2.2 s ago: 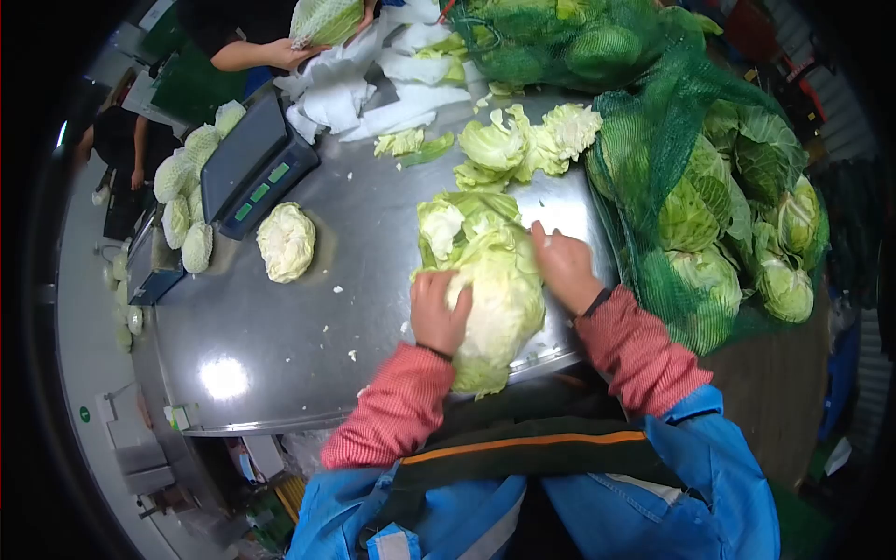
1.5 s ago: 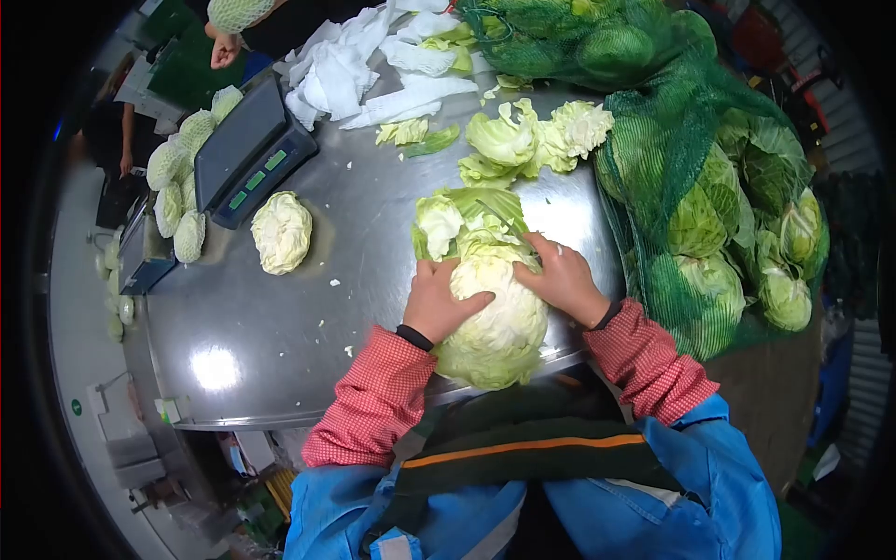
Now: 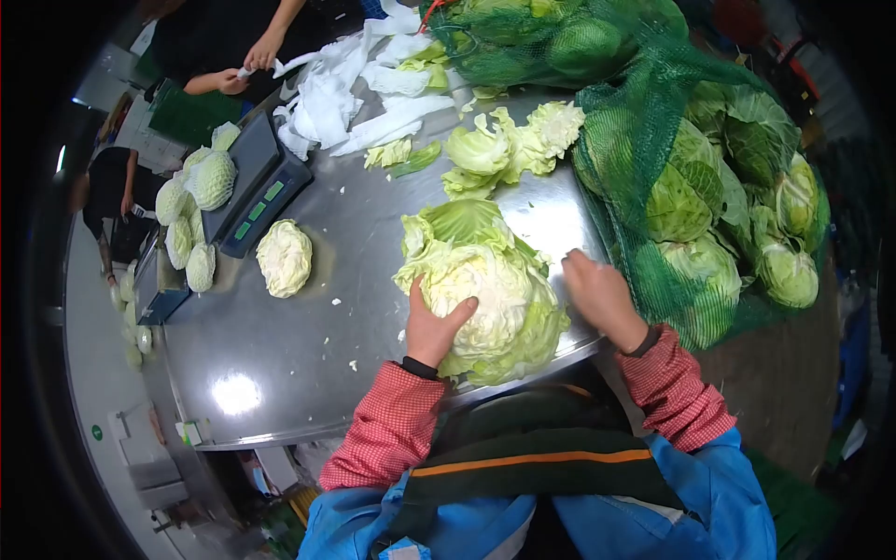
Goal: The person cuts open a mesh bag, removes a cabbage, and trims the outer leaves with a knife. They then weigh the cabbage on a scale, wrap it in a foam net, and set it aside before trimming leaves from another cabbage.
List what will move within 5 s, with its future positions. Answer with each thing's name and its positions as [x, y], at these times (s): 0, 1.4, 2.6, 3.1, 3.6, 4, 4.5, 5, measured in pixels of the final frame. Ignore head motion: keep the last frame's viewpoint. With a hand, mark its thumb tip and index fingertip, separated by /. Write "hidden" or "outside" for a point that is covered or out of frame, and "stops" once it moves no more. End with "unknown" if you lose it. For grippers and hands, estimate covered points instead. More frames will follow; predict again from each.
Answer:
pale green cabbage: [476, 297] [449, 271] [453, 243] [445, 255] [464, 248] [464, 244] [475, 271] [459, 277]
curved steel knife: [560, 266] hidden [522, 178] [535, 205] [528, 187] [522, 191] [509, 201] [515, 207]
left hand: [472, 301]/[428, 275] [437, 287]/[396, 288] [342, 284]/[393, 235] [378, 273]/[410, 241] [346, 276]/[392, 234] [378, 272]/[432, 245] [425, 272]/[429, 246] [392, 273]/[432, 246]
right hand: [566, 275]/[564, 267] [522, 259]/[530, 255] [519, 228]/[500, 202] [512, 253]/[511, 230] [524, 233]/[511, 227] [525, 207]/[506, 223] [515, 223]/[503, 234] [501, 258]/[499, 227]

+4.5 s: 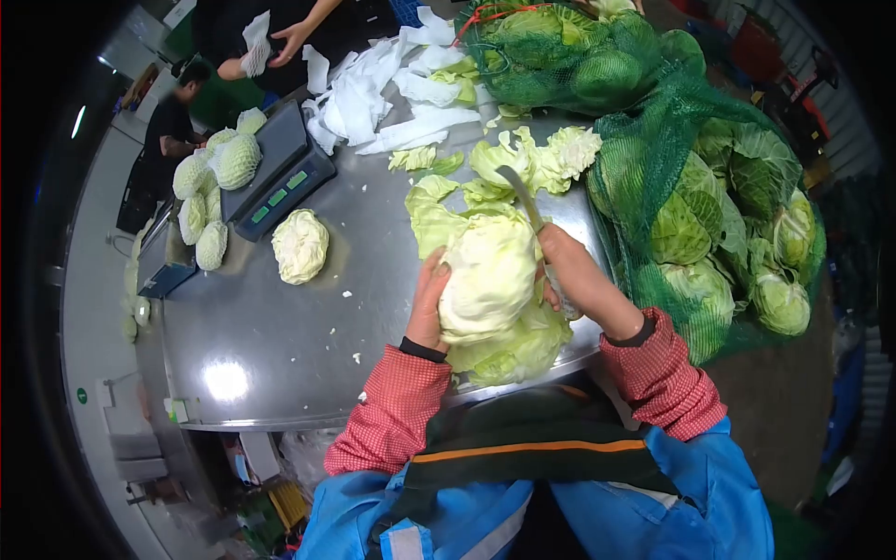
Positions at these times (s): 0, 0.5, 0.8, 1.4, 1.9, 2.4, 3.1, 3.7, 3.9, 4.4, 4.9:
pale green cabbage: [487, 277] [472, 282] [464, 253] [471, 253] [453, 286] [454, 283] [408, 246] [351, 212] [344, 195] stops
curved steel knife: [531, 211] [536, 217] [517, 236] [536, 262] [546, 250] [554, 238] [501, 240] [431, 213] [450, 211] [673, 280] hidden
left hand: [446, 269]/[449, 247] [413, 267]/[452, 248] [409, 265]/[441, 235] [405, 249]/[452, 231] [448, 282]/[481, 259] [435, 267]/[484, 259] [376, 255]/[435, 224] [339, 229]/[372, 225] [358, 211]/[348, 211] [575, 222]/[583, 196] [784, 293]/[762, 311]
right hand: [535, 231]/[521, 241] [520, 261]/[518, 235] [497, 287]/[523, 226] [501, 292]/[512, 237] [531, 264]/[548, 218] [523, 248]/[544, 203] [493, 276]/[508, 247] [429, 253]/[437, 254] [441, 250]/[447, 245] [671, 308]/[679, 293] [821, 300]/[822, 296]

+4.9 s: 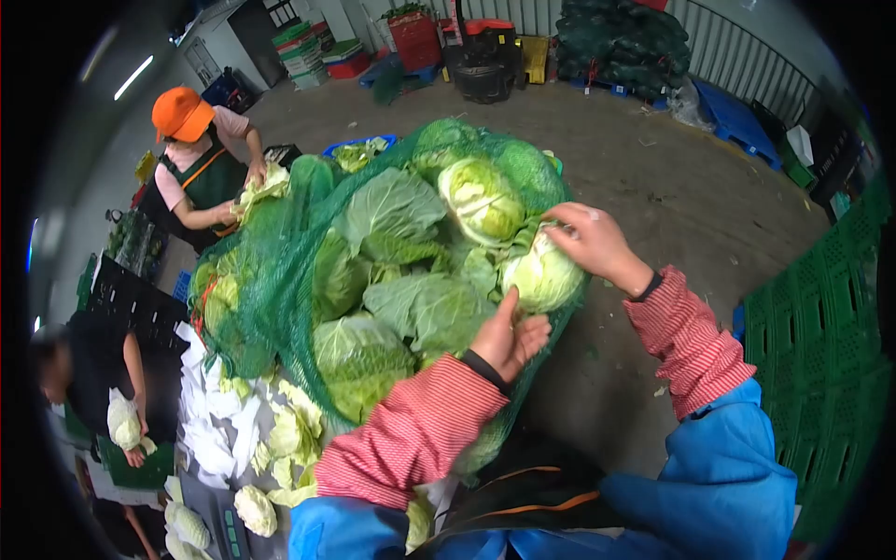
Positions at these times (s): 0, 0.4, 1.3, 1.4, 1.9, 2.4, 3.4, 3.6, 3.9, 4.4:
pale green cabbage: [543, 273] [551, 273] [316, 447] [300, 511] [321, 522] [306, 512] [294, 509] stops
curved steel knife: hidden hidden [318, 439] [303, 500] [328, 483] [308, 493] [293, 490] [290, 492] [287, 498] [272, 502]
left hand: [508, 289]/[526, 308] [514, 267]/[543, 268] [274, 481]/[285, 451] [256, 524]/[261, 505] [323, 549]/[280, 535] [285, 521]/[271, 516] [262, 506]/[256, 500] [269, 516]/[259, 507] [267, 524]/[261, 513] [274, 518]/[256, 511]
right hand: [551, 230]/[554, 219] [543, 228]/[567, 217] [332, 464]/[333, 408] [310, 519]/[313, 480] [338, 505]/[343, 495] [337, 501]/[330, 496] [317, 487]/[314, 484] [311, 488]/[317, 489] [308, 499]/[303, 492] [285, 512]/[266, 494]

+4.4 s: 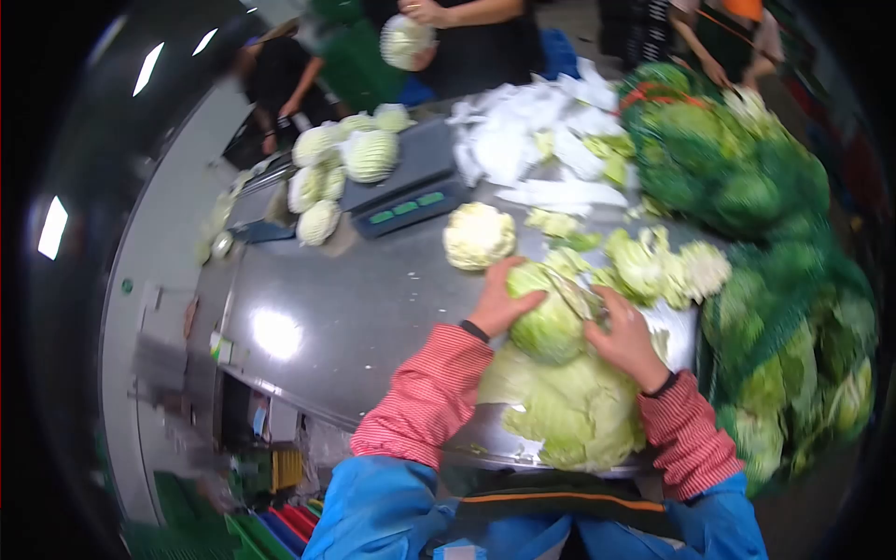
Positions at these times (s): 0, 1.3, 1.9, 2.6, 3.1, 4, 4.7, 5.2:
pale green cabbage: [550, 314] [548, 359] [533, 372] [558, 390] [559, 395] [568, 415] [552, 426] [540, 390]
curved steel knife: [588, 301] [595, 269] [684, 247] [611, 358] [602, 353] hidden [628, 322] [558, 357]
leafy cabbage stem end: hidden [570, 288] [638, 266] [645, 284] stops
left hand: [541, 297]/[520, 259] [539, 333]/[504, 299] [498, 390]/[503, 373] [549, 376]/[527, 330] [555, 389]/[528, 345] [568, 409]/[545, 364] [538, 429]/[509, 395] [527, 392]/[491, 366]
right hand: [586, 324]/[592, 287] [590, 310]/[603, 295] [654, 270]/[662, 270] [586, 379]/[612, 344] [606, 366]/[609, 352] [598, 397]/[611, 362] [622, 355]/[634, 340] [567, 380]/[583, 336]

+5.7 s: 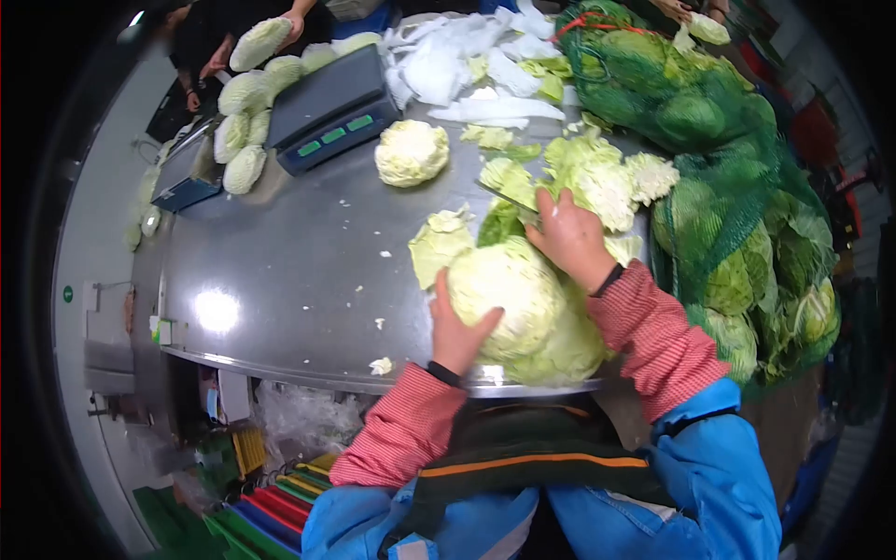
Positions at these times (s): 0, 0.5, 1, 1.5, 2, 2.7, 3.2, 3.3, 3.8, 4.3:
pale green cabbage: [505, 297] [509, 292] [512, 291] [501, 310] [479, 337] [500, 303] [486, 322] [475, 332] [479, 324] [480, 320]
curved steel knife: [518, 206] hidden hidden hidden hidden [554, 260] [533, 252] [524, 242] [500, 266] [519, 295]
left hand: [493, 310]/[441, 270] [514, 302]/[451, 254] [517, 300]/[459, 251] [483, 308]/[443, 264] [465, 347]/[443, 300] [480, 311]/[454, 270] [455, 339]/[422, 290] [463, 321]/[443, 269] [461, 317]/[429, 288] [463, 308]/[433, 295]
right hand: [533, 226]/[544, 200] [532, 264]/[527, 223] [541, 251]/[531, 222] [554, 243]/[540, 234] [600, 210]/[599, 198] [541, 271]/[546, 255] [528, 263]/[529, 247] [519, 249]/[520, 235] [488, 278]/[497, 247] [514, 315]/[541, 302]

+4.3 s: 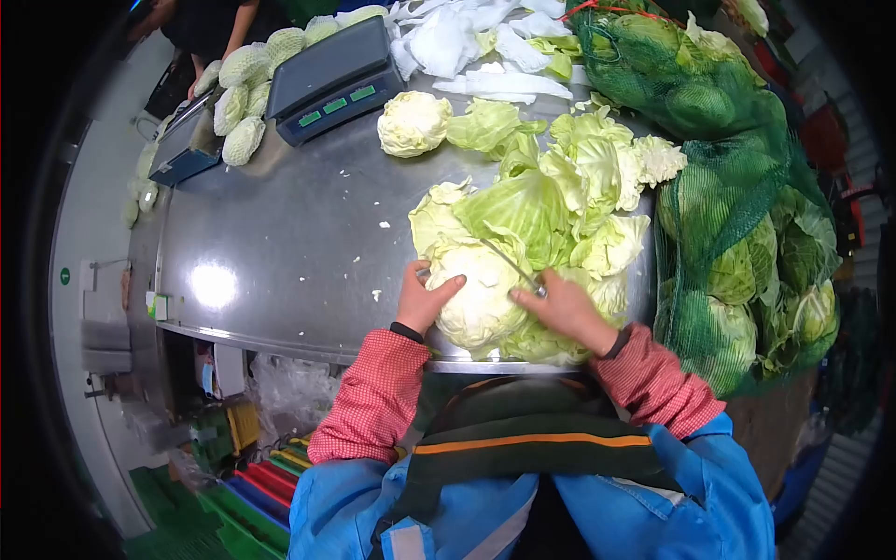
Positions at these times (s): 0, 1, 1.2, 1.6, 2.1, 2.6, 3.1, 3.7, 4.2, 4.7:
pale green cabbage: [479, 294] [507, 246] [484, 242] [482, 266] [482, 279] [490, 295] [440, 270] [418, 243] [411, 242] [488, 227]
curved steel knife: [519, 270] [562, 219] [572, 236] [515, 249] [578, 210] [537, 210] [636, 166] [495, 190] [486, 178] [554, 202]
left hand: [462, 281]/[431, 267] [500, 249]/[473, 235] [452, 242]/[471, 234] [444, 260]/[448, 228] [438, 285]/[445, 233] [467, 307]/[457, 244] [392, 282]/[408, 244] [310, 247]/[360, 226] [351, 259]/[373, 225] [382, 265]/[351, 238]
right hand: [515, 290]/[541, 278] [563, 239]/[564, 212] [571, 257]/[576, 229] [528, 266]/[541, 210] [549, 223]/[564, 197] [538, 258]/[530, 236] [595, 206]/[587, 187] [490, 220]/[474, 228] [477, 220]/[482, 190] [537, 213]/[510, 202]

